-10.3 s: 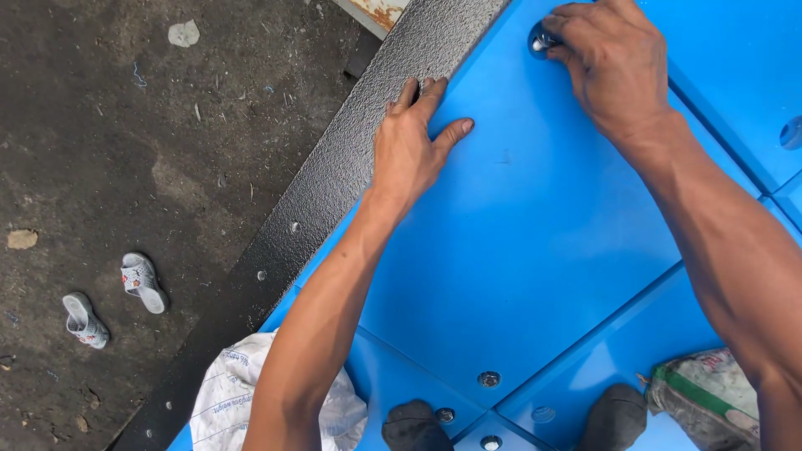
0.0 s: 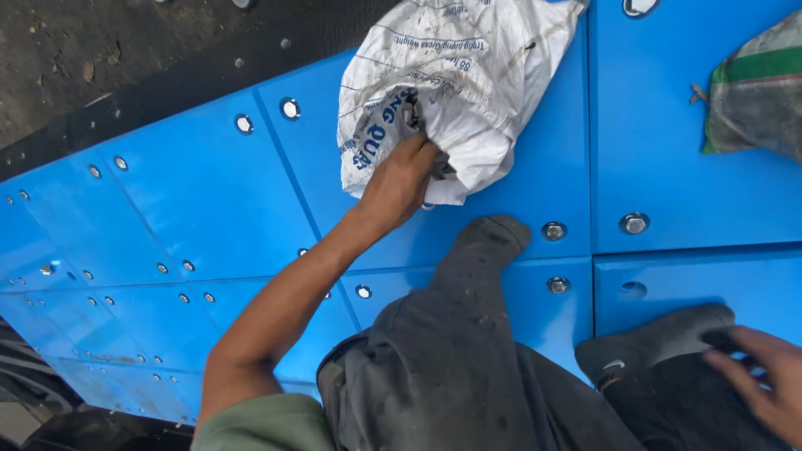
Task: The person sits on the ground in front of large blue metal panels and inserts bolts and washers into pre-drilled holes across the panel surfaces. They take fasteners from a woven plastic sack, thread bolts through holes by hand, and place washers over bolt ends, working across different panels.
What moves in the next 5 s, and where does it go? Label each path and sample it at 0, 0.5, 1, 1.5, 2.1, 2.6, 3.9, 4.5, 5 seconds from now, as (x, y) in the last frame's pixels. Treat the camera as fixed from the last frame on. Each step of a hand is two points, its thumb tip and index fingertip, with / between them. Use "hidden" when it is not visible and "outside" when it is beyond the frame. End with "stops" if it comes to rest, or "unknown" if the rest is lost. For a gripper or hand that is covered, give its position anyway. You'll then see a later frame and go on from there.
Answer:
white woven sack: (445, 90) (442, 92) (471, 123) stops
steel hex bolt: hidden hidden (472, 193) (534, 228) hidden hidden hidden hidden (634, 310)
blue square panel: (708, 294) (708, 294) (708, 294) (708, 294) (694, 398) (670, 369) (666, 355) (670, 362) (749, 394)
left hand: (430, 179)/(437, 161) (431, 182)/(437, 173) (475, 193)/(470, 186) (549, 210)/(527, 217) (616, 316)/(634, 318) (597, 267)/(627, 295) (592, 273)/(624, 292) (591, 273)/(625, 292) (633, 318)/(631, 300)
right hand: (679, 354)/(687, 333) (413, 233)/(410, 221) (433, 227)/(436, 216) (420, 217)/(427, 209) (683, 444)/(678, 450) (604, 413)/(605, 420) (602, 408)/(600, 414) (601, 408)/(601, 416) (645, 403)/(647, 407)

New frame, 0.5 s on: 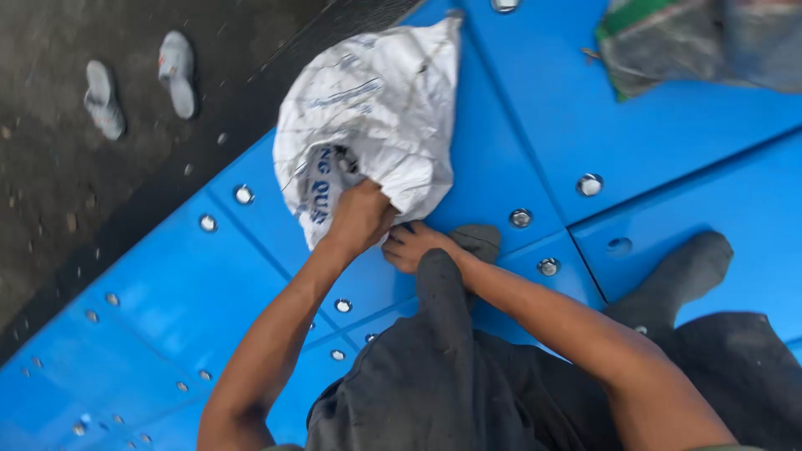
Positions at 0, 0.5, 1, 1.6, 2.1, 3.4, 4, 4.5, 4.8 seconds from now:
white woven sack: (370, 125) (401, 141) stops
steel hex bolt: hidden (426, 206) (485, 221) hidden hidden hidden hidden (627, 258) (600, 258)
blue square panel: (727, 219) (727, 219) (727, 219) (734, 325) (697, 301) (680, 287) (684, 292) (753, 292) (753, 292)
left hand: (393, 207)/(395, 196) (428, 206)/(421, 201) (489, 201)/(476, 213) (616, 269)/(634, 265) (581, 228)/(621, 244) (580, 235)/(617, 243) (579, 235)/(617, 242) (629, 266)/(621, 249) (592, 266)/(611, 247)
right hand: (399, 258)/(392, 247) (414, 246)/(413, 235) (399, 241)/(403, 232) (739, 372)/(737, 379) (653, 366)/(657, 373) (650, 362)/(651, 368) (648, 362)/(653, 370) (681, 344)/(685, 347) (617, 297)/(627, 297)

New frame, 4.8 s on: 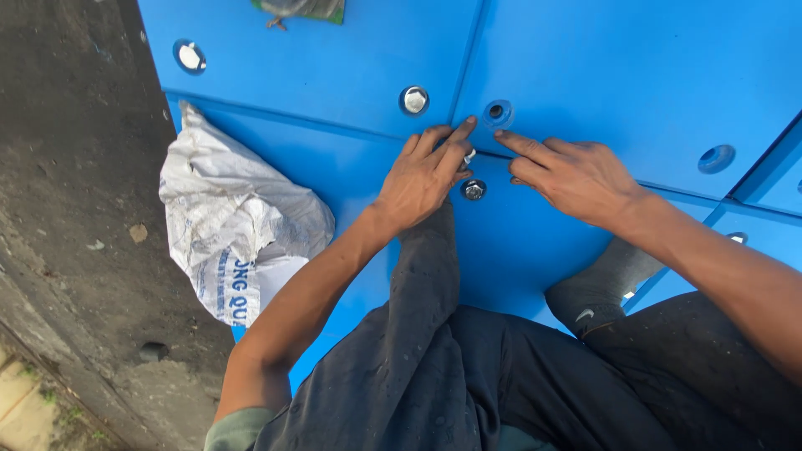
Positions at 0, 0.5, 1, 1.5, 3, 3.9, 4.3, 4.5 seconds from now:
steel hex bolt: (467, 157) (472, 159) (476, 162) (476, 164) (506, 112) (496, 108) (502, 112) (504, 113)
steel washer: hidden hidden (500, 148) (510, 149) (497, 111) hidden hidden hidden
left hand: (469, 169)/(467, 138) (468, 169)/(466, 154) (484, 187)/(478, 154) (476, 187)/(465, 161) (442, 179)/(448, 154) (323, 248)/(321, 238) (269, 259)/(263, 258) (279, 243)/(273, 248)
right hand: (522, 175)/(535, 166) (511, 163)/(519, 159) (508, 142)/(502, 142) (514, 138)/(507, 139) (507, 118)/(511, 105) (491, 124)/(501, 112) (487, 120)/(524, 109) (497, 138)/(531, 111)

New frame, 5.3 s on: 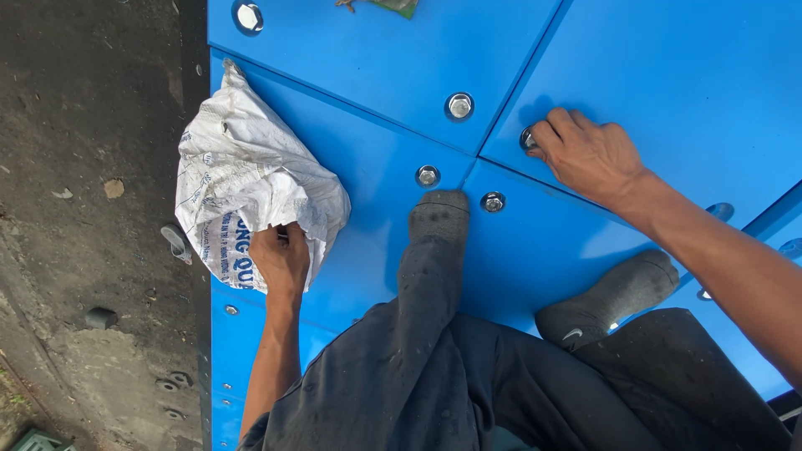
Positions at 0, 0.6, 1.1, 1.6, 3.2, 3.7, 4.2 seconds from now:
white woven sack: (257, 185) (272, 208) (272, 208) (272, 208) (272, 194) (269, 216) (258, 189)
green and yellow woven sack: (382, 6) (382, 6) hidden hidden outside outside outside
left hand: (293, 220)/(293, 219) (181, 260)/(196, 254) unknown
right hand: (534, 154)/(543, 137) (533, 166)/(551, 145) (527, 150)/(551, 145) (557, 155)/(573, 141) unknown

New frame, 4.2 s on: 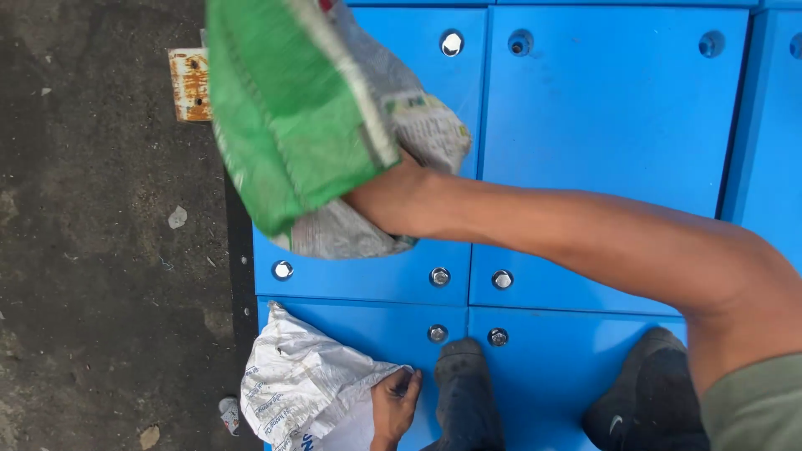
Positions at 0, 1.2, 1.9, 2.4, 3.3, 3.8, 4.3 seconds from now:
white woven sack: (307, 382) (331, 404) stops
green and yellow woven sack: (332, 125) (351, 193) (351, 178) (353, 182) (355, 188) stops
steel hex bolt: hidden hidden hidden hidden (432, 295) (484, 305) (543, 316)
steel washer: hidden hidden hidden hidden (451, 267) (490, 291) (548, 310)
left hand: (416, 372)/(408, 391) (434, 343)/(423, 324) (365, 161)/(353, 153) unknown
right hand: (351, 192)/(333, 178) (428, 148)/(405, 133) (399, 169)/(407, 171) (422, 240)/(426, 233) (463, 271)/(464, 268) (507, 294)/(506, 296) (566, 317)/(574, 311)

